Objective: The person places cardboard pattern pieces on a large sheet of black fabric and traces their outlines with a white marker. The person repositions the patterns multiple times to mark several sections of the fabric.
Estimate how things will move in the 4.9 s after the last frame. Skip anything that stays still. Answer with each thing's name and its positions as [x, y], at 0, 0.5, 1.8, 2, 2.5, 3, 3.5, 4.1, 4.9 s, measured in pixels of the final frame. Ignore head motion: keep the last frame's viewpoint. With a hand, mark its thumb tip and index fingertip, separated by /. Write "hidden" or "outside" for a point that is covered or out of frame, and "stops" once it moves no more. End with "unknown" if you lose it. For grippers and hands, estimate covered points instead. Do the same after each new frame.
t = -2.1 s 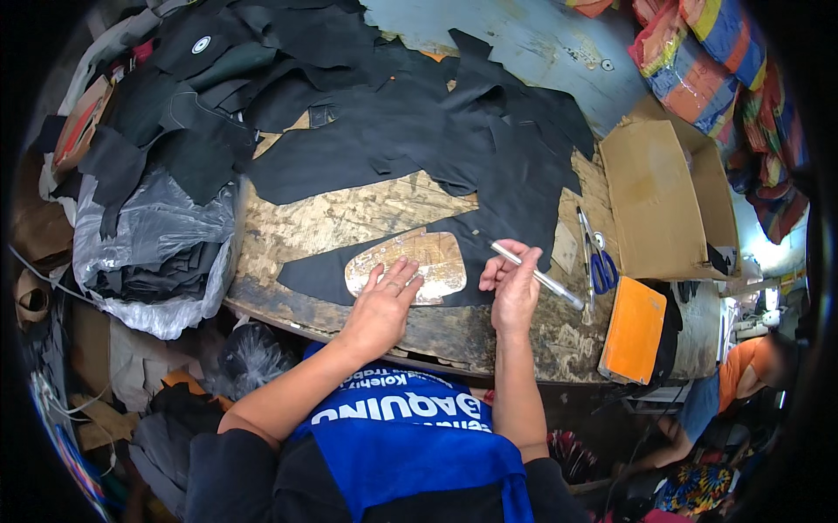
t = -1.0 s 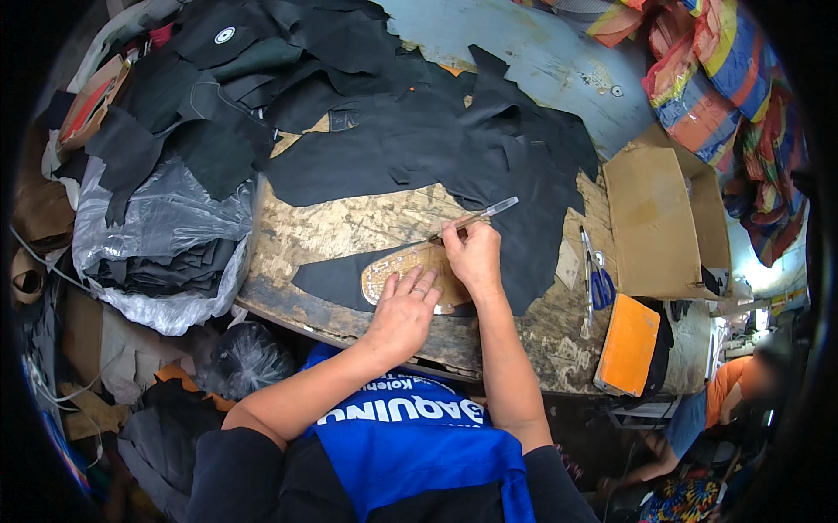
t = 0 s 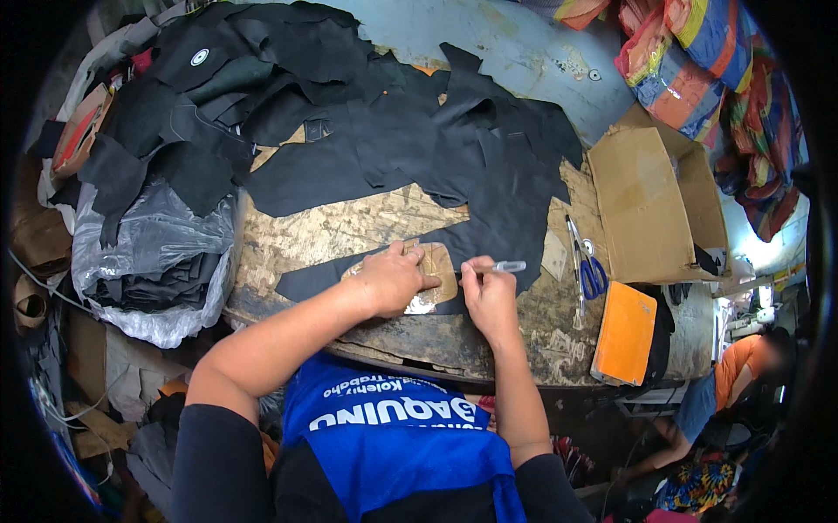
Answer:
white marker pen: [492, 268] [453, 306] [481, 298] [480, 300] [491, 275] [466, 226] [437, 221] [407, 234] [505, 288]
rounded tongue-shaped cardboard pattern: [403, 276] [403, 279] [407, 280] [406, 281] [400, 277] [399, 277] [396, 276] [388, 283] [318, 281]
left hand: [402, 293]/[438, 281] [391, 299]/[439, 280] [390, 300]/[437, 282] [393, 298]/[437, 283] [411, 301]/[439, 283] [419, 314]/[435, 283] [421, 318]/[440, 281] [434, 322]/[435, 298] [316, 284]/[285, 245]
right hand: [465, 265]/[467, 270] [431, 306]/[436, 304] [450, 300]/[449, 305] [449, 301]/[450, 301] [465, 280]/[468, 285] [446, 236]/[454, 240] [419, 231]/[425, 233] [379, 247]/[383, 250] [465, 276]/[468, 275]

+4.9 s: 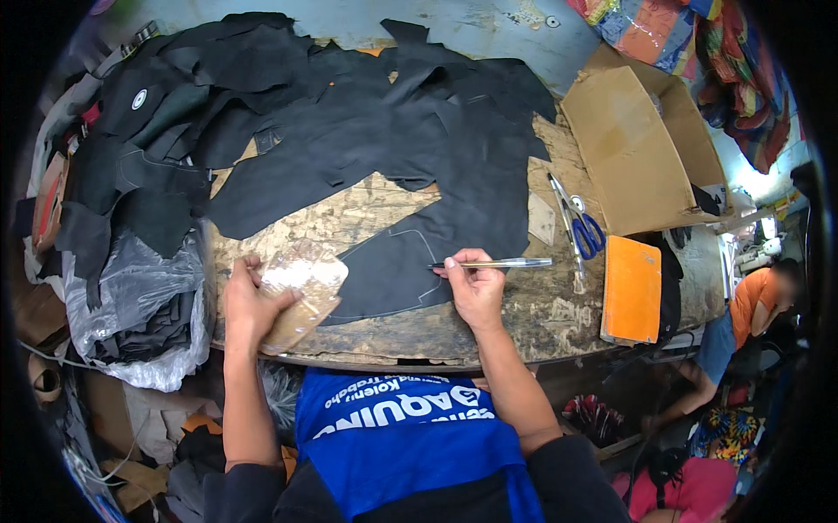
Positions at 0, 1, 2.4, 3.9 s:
white marker pen: [492, 264] [484, 274] [481, 279] [459, 221]
rounded tongue-shaped cardboard pattern: [299, 293] [306, 266] [323, 271] [254, 301]
curved black fabric piece: [443, 243] [443, 243] [443, 243] [391, 267]
left hand: [296, 297]/[258, 264] [292, 264]/[289, 252] [311, 272]/[294, 271] [239, 295]/[241, 276]
right hand: [447, 259]/[451, 257] [442, 271]/[444, 274] [441, 274]/[443, 275] [460, 204]/[473, 197]

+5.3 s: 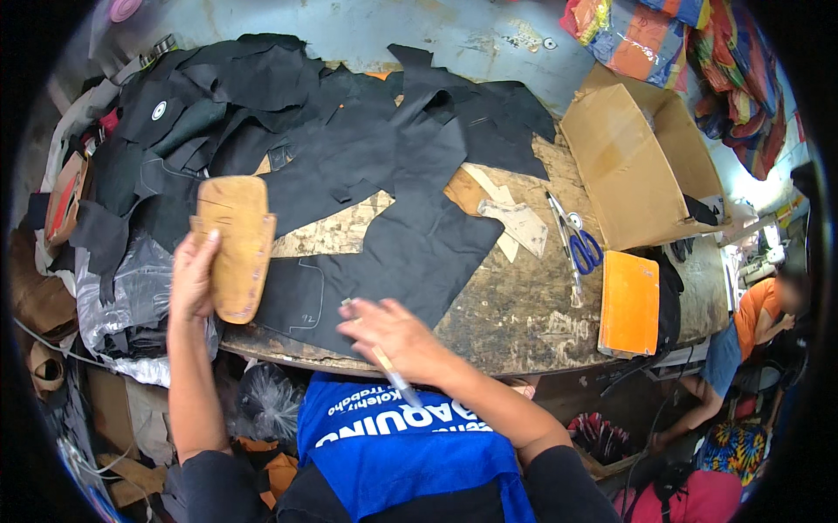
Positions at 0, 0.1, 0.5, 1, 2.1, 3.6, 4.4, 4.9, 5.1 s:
white marker pen: [386, 362] [364, 358] [480, 268] [516, 253] [444, 299] [460, 291] [461, 288] [476, 269] [410, 291]
rounded tongue-shaped cardboard pattern: [234, 246] [261, 261] [262, 263] [276, 270] [392, 290] [397, 295] [398, 290] stops
curved black fabric piece: [380, 277] [383, 280] [374, 294] [388, 294] [330, 288] stops
left hand: [214, 234]/[224, 222] [244, 244]/[252, 237] [246, 255]/[250, 245] [258, 272]/[263, 256] [350, 332]/[338, 315] [363, 338]/[341, 304] [441, 349]/[428, 299] [451, 355]/[420, 300] [451, 363]/[434, 314]
right hand: [358, 351]/[345, 327] [345, 354]/[333, 324] [460, 249]/[485, 221] [510, 227]/[524, 220] [428, 278]/[440, 253] [438, 276]/[441, 258] [442, 270]/[444, 255] [426, 267]/[418, 260] [374, 316]/[375, 315]

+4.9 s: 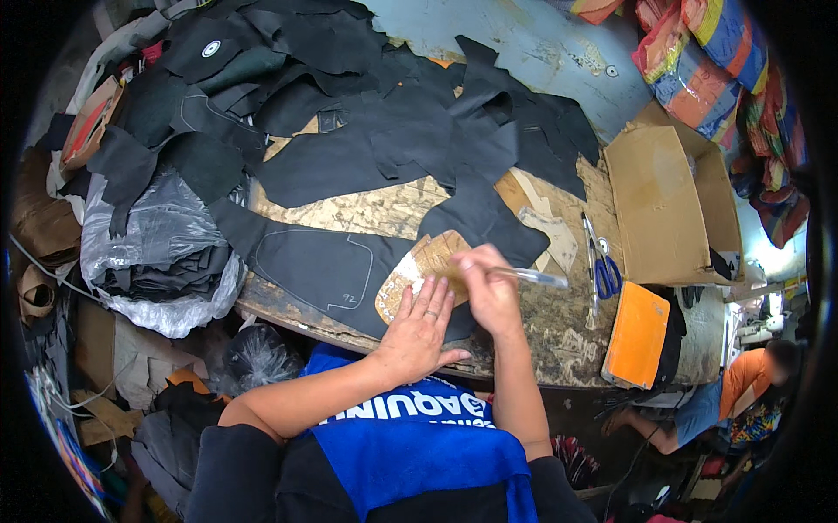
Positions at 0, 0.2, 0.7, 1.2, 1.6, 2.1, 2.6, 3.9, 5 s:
white marker pen: [511, 272] [443, 281] [417, 250] [468, 215] [461, 219] [500, 216] [500, 280] [528, 280] [531, 286]
rounded tongue-shaped cardboard pattern: [424, 277] [428, 276] [434, 275] [424, 274] [427, 274] [431, 273] [432, 278] [362, 188] [337, 174]
left hand: [466, 352]/[446, 291] [463, 359]/[455, 308] [465, 355]/[458, 308] [467, 354]/[448, 287] unknown
right hand: [462, 260]/[455, 252] [403, 299]/[403, 298] [391, 272]/[397, 269] [435, 224]/[437, 227] [434, 224]/[438, 224] [468, 220]/[471, 224] [481, 279]/[483, 281] [488, 269]/[488, 268] [496, 267]/[495, 266]

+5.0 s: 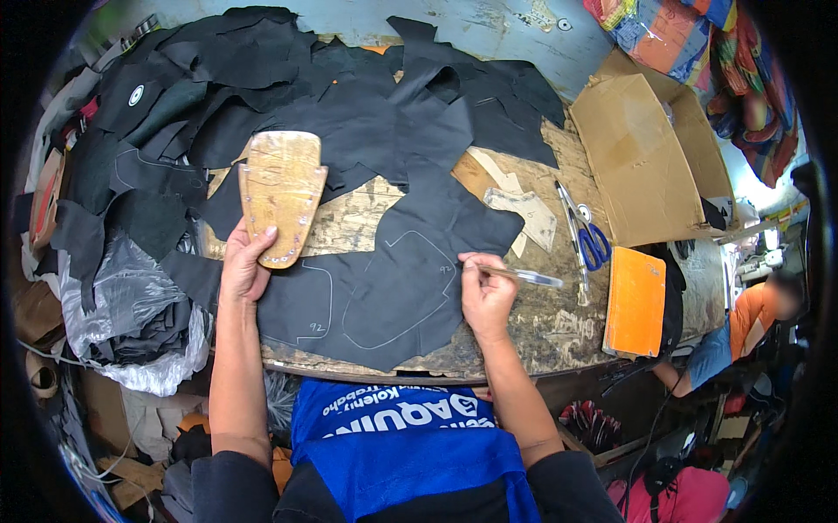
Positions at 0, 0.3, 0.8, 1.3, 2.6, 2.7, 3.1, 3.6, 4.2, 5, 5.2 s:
white marker pen: [511, 273] [511, 292] [468, 288] [466, 284] [433, 264] [462, 275] [660, 281] [499, 230] [529, 279] [571, 274] [595, 265]
rounded tongue-shaped cardboard pattern: [281, 196] [395, 291] [399, 287] [395, 285] [400, 282] [414, 283] [621, 290] stops
curved black fabric piece: [382, 290] [382, 290] [382, 290] [382, 290] [382, 290] [382, 290] [382, 290] [378, 290] [387, 317] [379, 274] [385, 261]
left hand: [275, 230]/[274, 205] [370, 316]/[343, 257] [416, 344]/[416, 309] [400, 338]/[413, 305] [403, 339]/[411, 306] [408, 340]/[406, 306] [357, 320]/[345, 291] [268, 318]/[235, 289] [222, 312]/[232, 317] [208, 209]/[206, 196] [201, 204]/[195, 178]
right hand: [469, 260]/[468, 258] [477, 256]/[477, 246] [438, 265]/[450, 245] [440, 262]/[451, 246] [425, 244]/[426, 229] [446, 251]/[444, 234] [647, 264]/[653, 253] [485, 226]/[500, 205] [505, 276]/[515, 260] [549, 241]/[562, 242] [572, 229]/[585, 231]

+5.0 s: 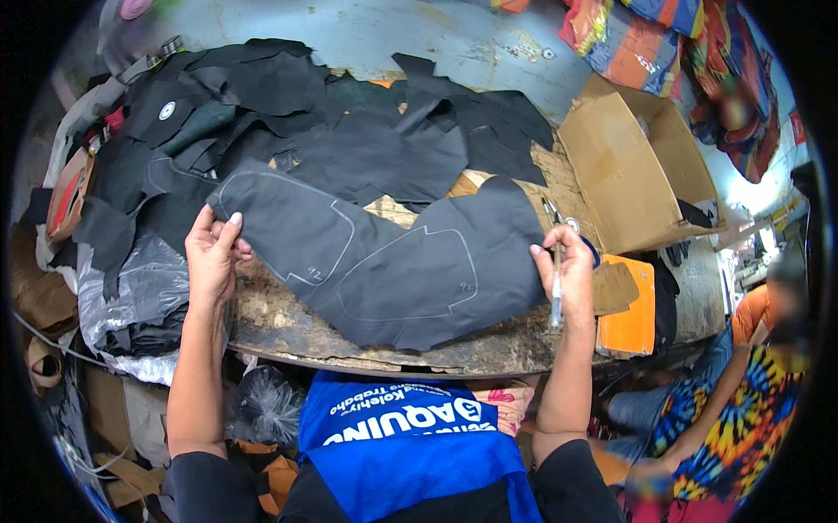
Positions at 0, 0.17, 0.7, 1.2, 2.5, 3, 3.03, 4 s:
white marker pen: [557, 275] [577, 264] [641, 237] [632, 217] [464, 320] [529, 272] [529, 273] [568, 281]
curved black fabric piece: [386, 275] [390, 262] [407, 248] [386, 231] [330, 265] [334, 266] [334, 266] [360, 254]
small angular cardboard pattern: [520, 228] [520, 228] [520, 228] [520, 228] [520, 228] [510, 232] [509, 232] [536, 237]
left hand: [238, 214]/[235, 204] [234, 208]/[228, 187] [237, 218]/[224, 182] [180, 175]/[165, 149] [192, 170]/[166, 148] unknown
right hand: [535, 246]/[546, 246] [555, 233]/[565, 234] [615, 206]/[630, 206] [606, 183]/[617, 181] [447, 302]/[455, 296] [515, 267]/[528, 246] [514, 268]/[527, 247] [552, 262]/[553, 257]

